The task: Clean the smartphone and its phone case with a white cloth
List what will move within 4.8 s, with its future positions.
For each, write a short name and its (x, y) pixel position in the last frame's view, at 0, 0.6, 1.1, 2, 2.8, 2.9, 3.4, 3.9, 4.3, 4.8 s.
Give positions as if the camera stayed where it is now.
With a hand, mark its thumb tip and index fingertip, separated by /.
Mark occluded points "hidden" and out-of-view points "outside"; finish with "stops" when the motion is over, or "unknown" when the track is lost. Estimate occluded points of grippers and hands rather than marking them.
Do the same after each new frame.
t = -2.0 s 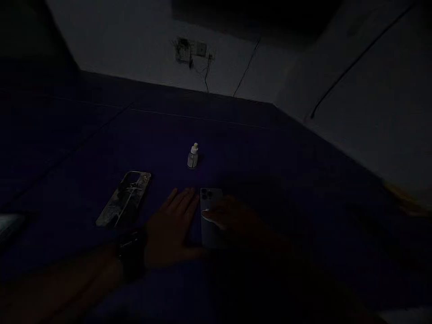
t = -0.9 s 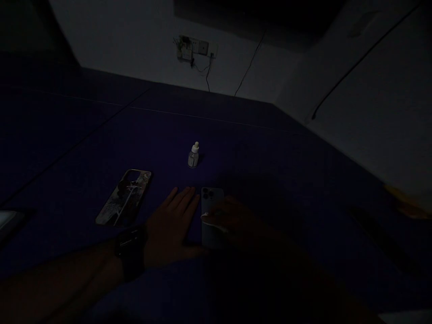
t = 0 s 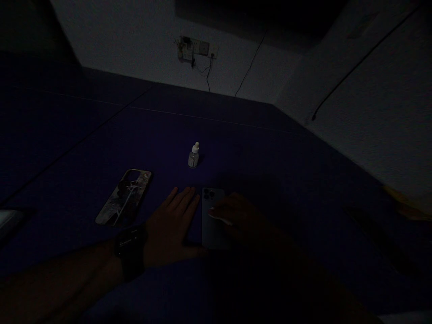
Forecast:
small white cloth: (219, 217) (217, 239) (217, 229) (235, 234) (233, 245) (239, 242) (231, 244) (239, 234) (214, 239) (223, 240)
right hand: (222, 222)/(206, 216) (220, 243)/(203, 242) (220, 235)/(203, 232) (236, 236)/(222, 239) (235, 247)/(220, 254) (237, 245)/(224, 256) (235, 246)/(219, 248) (237, 241)/(222, 240) (220, 241)/(204, 241) (225, 246)/(211, 244)

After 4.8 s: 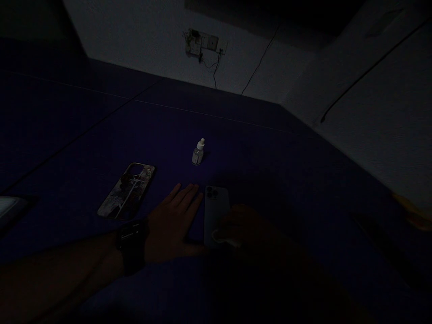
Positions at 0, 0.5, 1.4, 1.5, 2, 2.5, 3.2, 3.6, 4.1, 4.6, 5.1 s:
blue-grey smartphone: (217, 217) (217, 217) (218, 207) stops
small white cloth: (225, 239) (227, 247) (249, 202) (248, 199) (244, 198) (249, 214) (241, 197) (242, 197) (243, 201) (241, 211) (238, 203)
left hand: (212, 256)/(205, 197) (211, 257)/(204, 198) (201, 231)/(208, 181) (200, 227)/(209, 186) (195, 223)/(207, 199) (201, 223)/(207, 200) stops
right hand: (227, 246)/(212, 243) (229, 251)/(215, 250) (246, 207)/(241, 203) (244, 203)/(240, 199) (243, 200)/(234, 196) (242, 217)/(236, 215) (236, 198)/(231, 200) (235, 201)/(231, 199) (238, 202)/(235, 203) (241, 213)/(233, 206) (243, 212)/(230, 199)

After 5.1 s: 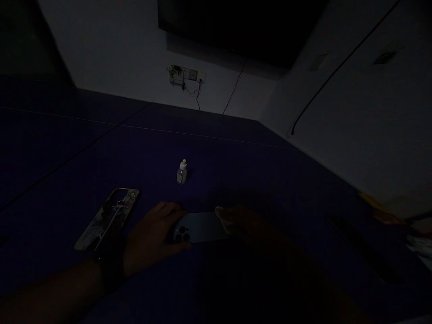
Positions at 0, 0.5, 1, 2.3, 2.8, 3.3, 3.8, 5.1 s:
small white cloth: (222, 219) (223, 230) (219, 237) (222, 223) (221, 223) (224, 238) (219, 234) (211, 224)
right hand: (227, 227)/(215, 215) (226, 241)/(215, 231) (221, 245)/(212, 242) (222, 227)/(213, 222) (221, 230)/(213, 225) (222, 240)/(213, 240) (218, 233)/(209, 231) (210, 229)/(202, 226)

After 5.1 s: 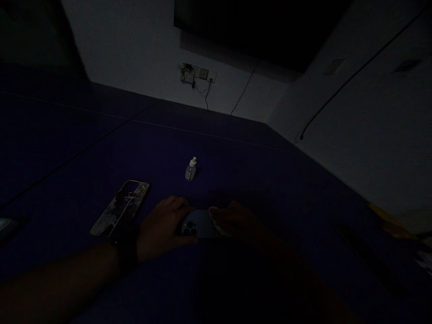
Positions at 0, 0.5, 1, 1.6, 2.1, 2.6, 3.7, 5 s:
blue-grey smartphone: (207, 223) (205, 224) (204, 225) (201, 220) (202, 224) (203, 224) (201, 247) (200, 247)
small white cloth: (217, 221) (216, 219) (213, 239) (204, 217) (205, 232) (214, 237) (207, 237) (205, 228)
left hand: (195, 241)/(199, 215) (196, 240)/(199, 215) (198, 241)/(199, 216) (198, 241)/(197, 215) (198, 239)/(198, 216) (192, 237)/(196, 201) (193, 294)/(199, 206) (193, 290)/(200, 206)
right hand: (217, 226)/(208, 223) (215, 227)/(207, 221) (212, 237)/(203, 232) (206, 224)/(199, 220) (205, 229)/(199, 225) (216, 236)/(207, 229) (210, 235)/(199, 230) (209, 231)/(201, 225)

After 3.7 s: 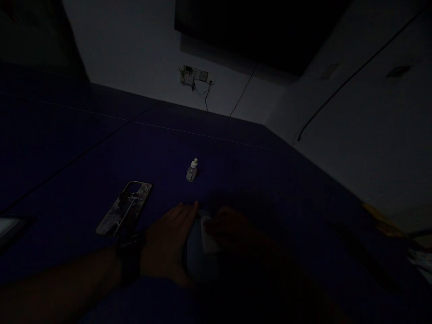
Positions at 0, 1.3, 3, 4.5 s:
small white cloth: (209, 236) (206, 227) hidden (209, 238)
left hand: (195, 291)/(201, 206) (195, 287)/(201, 206) (207, 287)/(207, 208) (198, 286)/(199, 201)

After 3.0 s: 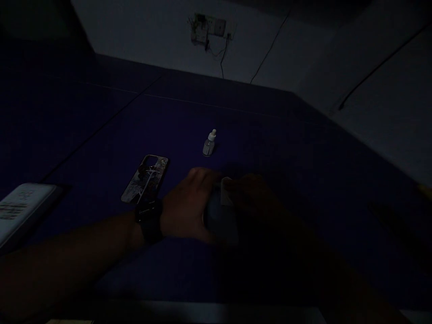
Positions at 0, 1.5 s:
left hand: (230, 255)/(227, 182) (218, 252)/(218, 175)

